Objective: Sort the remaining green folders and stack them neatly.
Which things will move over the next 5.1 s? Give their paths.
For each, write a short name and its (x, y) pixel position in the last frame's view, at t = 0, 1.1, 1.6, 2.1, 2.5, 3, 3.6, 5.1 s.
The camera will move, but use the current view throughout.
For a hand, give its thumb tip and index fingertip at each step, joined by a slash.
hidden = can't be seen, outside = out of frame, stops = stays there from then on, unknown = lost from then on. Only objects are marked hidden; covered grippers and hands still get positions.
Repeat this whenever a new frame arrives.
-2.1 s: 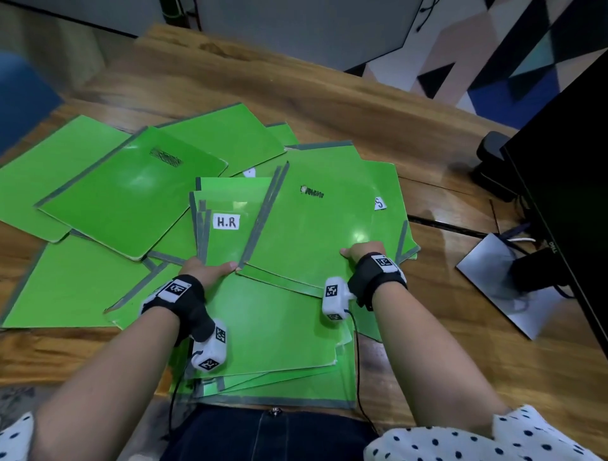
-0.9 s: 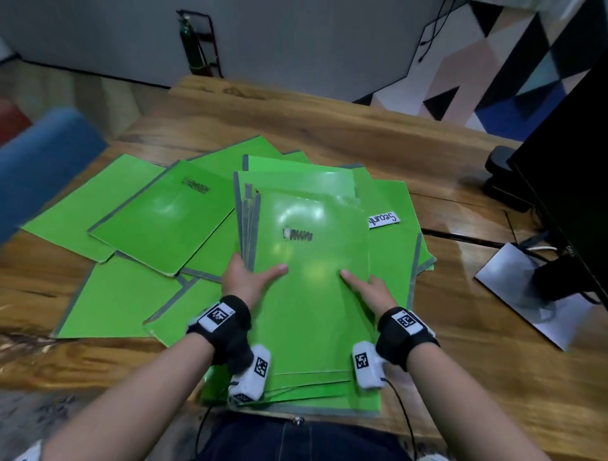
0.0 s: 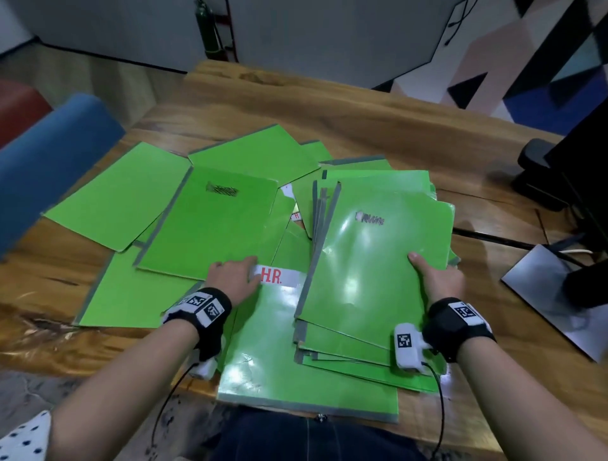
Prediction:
stack of green folders: (372, 280) (380, 281) (379, 282) (378, 279) (381, 280) (371, 296) (372, 303) (370, 302)
green folder with scribbled-out word: (375, 268) (382, 270) (379, 270) (378, 266) (379, 271) (368, 282) hidden hidden
green folder with red HR label: (280, 347) (275, 283) (261, 273) (240, 225) (245, 247) (284, 188) (308, 264) (372, 317)
darker green folder with black scribble: (209, 224) (209, 224) (209, 224) (231, 196) (243, 180) (302, 121) (402, 268) (375, 228)
left hand: (260, 272)/(253, 267) (243, 248)/(200, 239) (256, 308)/(250, 312) (192, 217)/(181, 217) (194, 239)/(183, 239) (251, 154)/(263, 141) (264, 246)/(254, 235) (277, 279)/(258, 248)
right hand: (410, 254)/(425, 269) (414, 253)/(438, 273) (411, 250)/(436, 273) (403, 242)/(428, 266) (405, 251)/(431, 268) (397, 269)/(429, 286) (421, 264)/(428, 282) (396, 281)/(422, 277)

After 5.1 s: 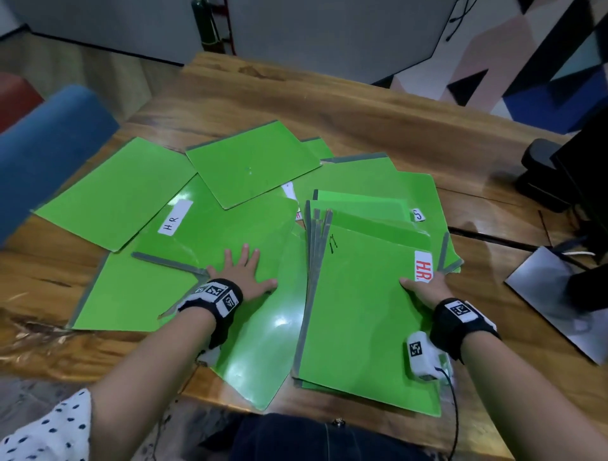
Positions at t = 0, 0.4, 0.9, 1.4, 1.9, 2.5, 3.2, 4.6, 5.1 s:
green folder with black HR label: (214, 228) (227, 266) (215, 268) (215, 268) (215, 268) (215, 268) (215, 268) (205, 239) (211, 226)
plain green folder with grey spine: (253, 162) (253, 162) (250, 164) (255, 199) (252, 222) (278, 159) (230, 221) (217, 228) (218, 219)
left hand: (279, 281)/(259, 249) (296, 301)/(279, 284) (245, 203)/(222, 198) (258, 252)/(262, 255) (300, 270)/(276, 236) (207, 116)/(232, 95) (212, 250)/(169, 252) (167, 196)/(135, 188) (231, 238)/(191, 250)

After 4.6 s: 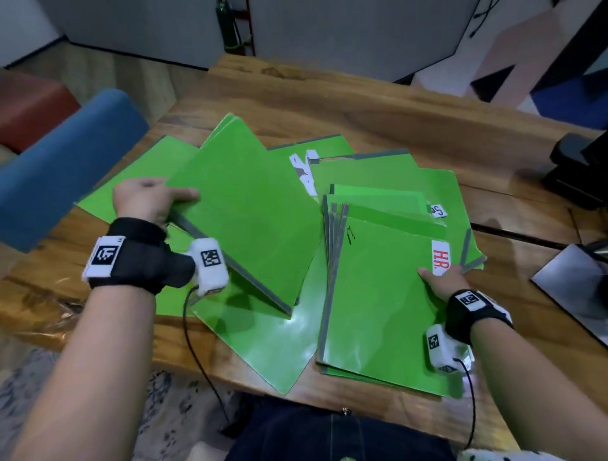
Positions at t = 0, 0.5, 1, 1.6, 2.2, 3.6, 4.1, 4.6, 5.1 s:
green folder with red HR label: (392, 304) (393, 305) (392, 309) (446, 304) hidden hidden hidden hidden hidden
green folder with black HR label: (245, 217) (246, 209) (336, 167) (367, 303) hidden hidden hidden hidden hidden
plain green folder with grey spine: (249, 214) (249, 205) (328, 170) (369, 305) (389, 304) stops
green folder with uppercase SECURITY label: (232, 209) (232, 209) (232, 209) (232, 209) (232, 209) (267, 252) (271, 257) (271, 257) (261, 255)
green folder with torn white label: (306, 160) (306, 160) (306, 160) (306, 160) (306, 160) (306, 160) (298, 155) (283, 210) (280, 218)
left hand: (200, 187)/(171, 180) (258, 228)/(219, 239) (312, 180)/(291, 132) (332, 277)/(309, 261) (299, 242)/(278, 232) (282, 223)/(271, 230) (287, 215)/(277, 205) (303, 296)/(302, 311) (251, 259)/(219, 247)
right hand: (419, 272)/(448, 273) (419, 272)/(448, 273) (420, 272)/(447, 273) (442, 261)/(447, 271) (417, 279)/(457, 271) stops

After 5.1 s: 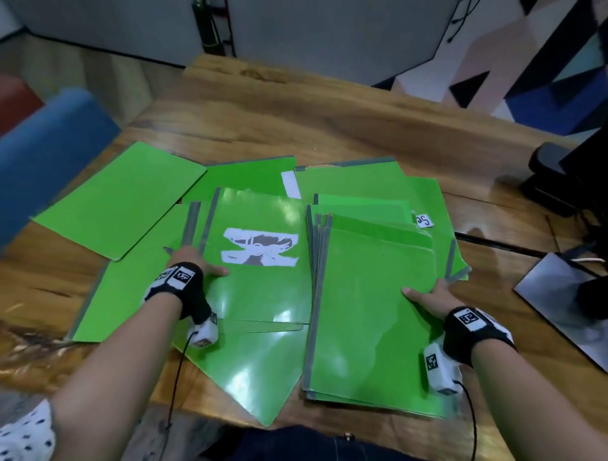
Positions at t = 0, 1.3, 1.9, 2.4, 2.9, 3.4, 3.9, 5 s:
stack of green folders: (375, 309) (375, 320) (369, 313) (372, 312) (370, 315) (369, 315) (372, 317) (371, 323)
green folder with uppercase SECURITY label: (242, 271) (391, 317) (371, 319) hidden hidden hidden hidden hidden
green folder with torn white label: (257, 255) (344, 294) (370, 308) (373, 308) (371, 309) (372, 309) (373, 311) (387, 325)
glossy plain green folder: (252, 361) (252, 361) (256, 326) (267, 233) (254, 254) (254, 245) (259, 253) (342, 250)
green folder with grey spine: hidden (223, 238) (223, 238) (263, 296) (265, 315) (271, 307) (252, 267) (335, 251)
left hand: (231, 277)/(195, 264) (312, 291)/(287, 256) (240, 306)/(209, 285) (212, 189)/(226, 186) (179, 265)/(190, 243) (206, 237)/(202, 242) (230, 265)/(221, 281) (282, 211)/(275, 213)
right hand: (403, 292)/(441, 281) (428, 266)/(428, 285) (403, 291)/(440, 285) (404, 292)/(440, 286) (403, 293)/(439, 286) (403, 293)/(440, 285) (404, 294)/(440, 285) (417, 280)/(440, 284)

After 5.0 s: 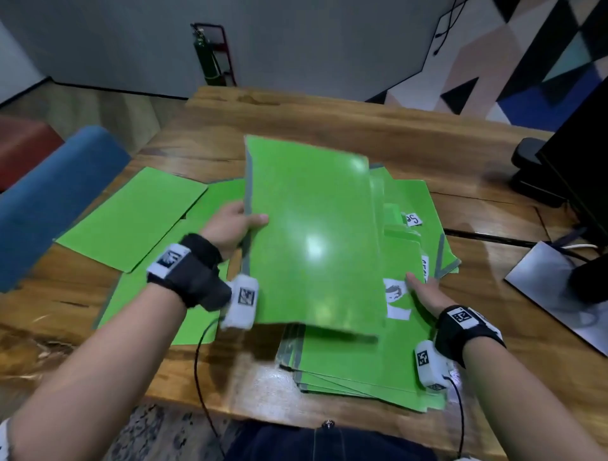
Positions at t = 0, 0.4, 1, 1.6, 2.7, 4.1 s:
stack of green folders: (366, 318) (360, 312) (366, 309) (334, 298) (276, 301) (276, 301)
green folder with torn white label: (380, 318) (401, 312) hidden hidden hidden hidden
glossy plain green folder: (309, 236) (308, 291) (366, 318) (335, 313) (276, 308) (275, 308)
green folder with grey spine: (318, 247) (337, 311) hidden hidden hidden hidden
green folder with red ADMIN label: hidden hidden hidden hidden (388, 270) (421, 294)
left hand: (268, 214)/(261, 215) (268, 272)/(261, 255) (341, 292)/(303, 270) (311, 281)/(284, 290) (248, 277)/(214, 286) (246, 278)/(211, 287)
right hand: (404, 273)/(430, 278) (405, 274)/(430, 277) (396, 282)/(433, 278) (368, 261)/(403, 268) (427, 267)/(443, 257) (383, 272)/(372, 264)

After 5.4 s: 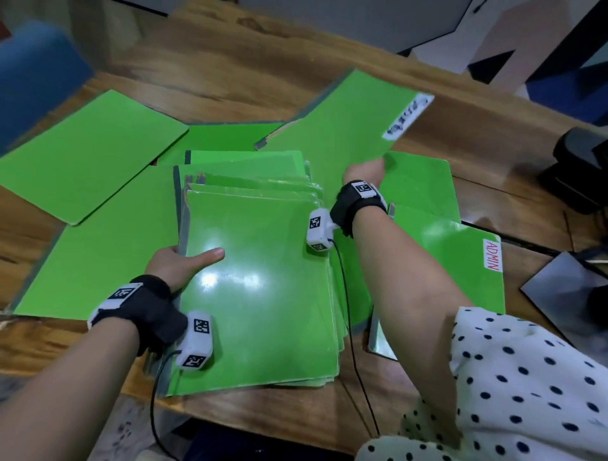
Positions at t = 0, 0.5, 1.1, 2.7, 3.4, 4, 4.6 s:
green folder with red ADMIN label: (447, 271) (447, 271) (425, 295) hidden hidden hidden hidden
green folder with Security label: (344, 128) (442, 170) (452, 299) (270, 286) (271, 289) (272, 286) (269, 281)
green folder with black ADMIN label: (353, 280) (353, 280) (353, 280) (414, 247) (521, 129) (456, 199) (429, 218)
left hand: (223, 251)/(177, 251) (225, 255)/(181, 256) (225, 255)/(181, 257) (235, 258)/(202, 267) (231, 278)/(200, 266) (235, 267)/(192, 266) (233, 260)/(190, 261)
right hand: (361, 170)/(371, 165) (494, 197)/(491, 191) (452, 310)/(485, 322) (390, 275)/(405, 289) (484, 149)/(473, 156) (432, 220)/(430, 200) (374, 204)/(389, 206)

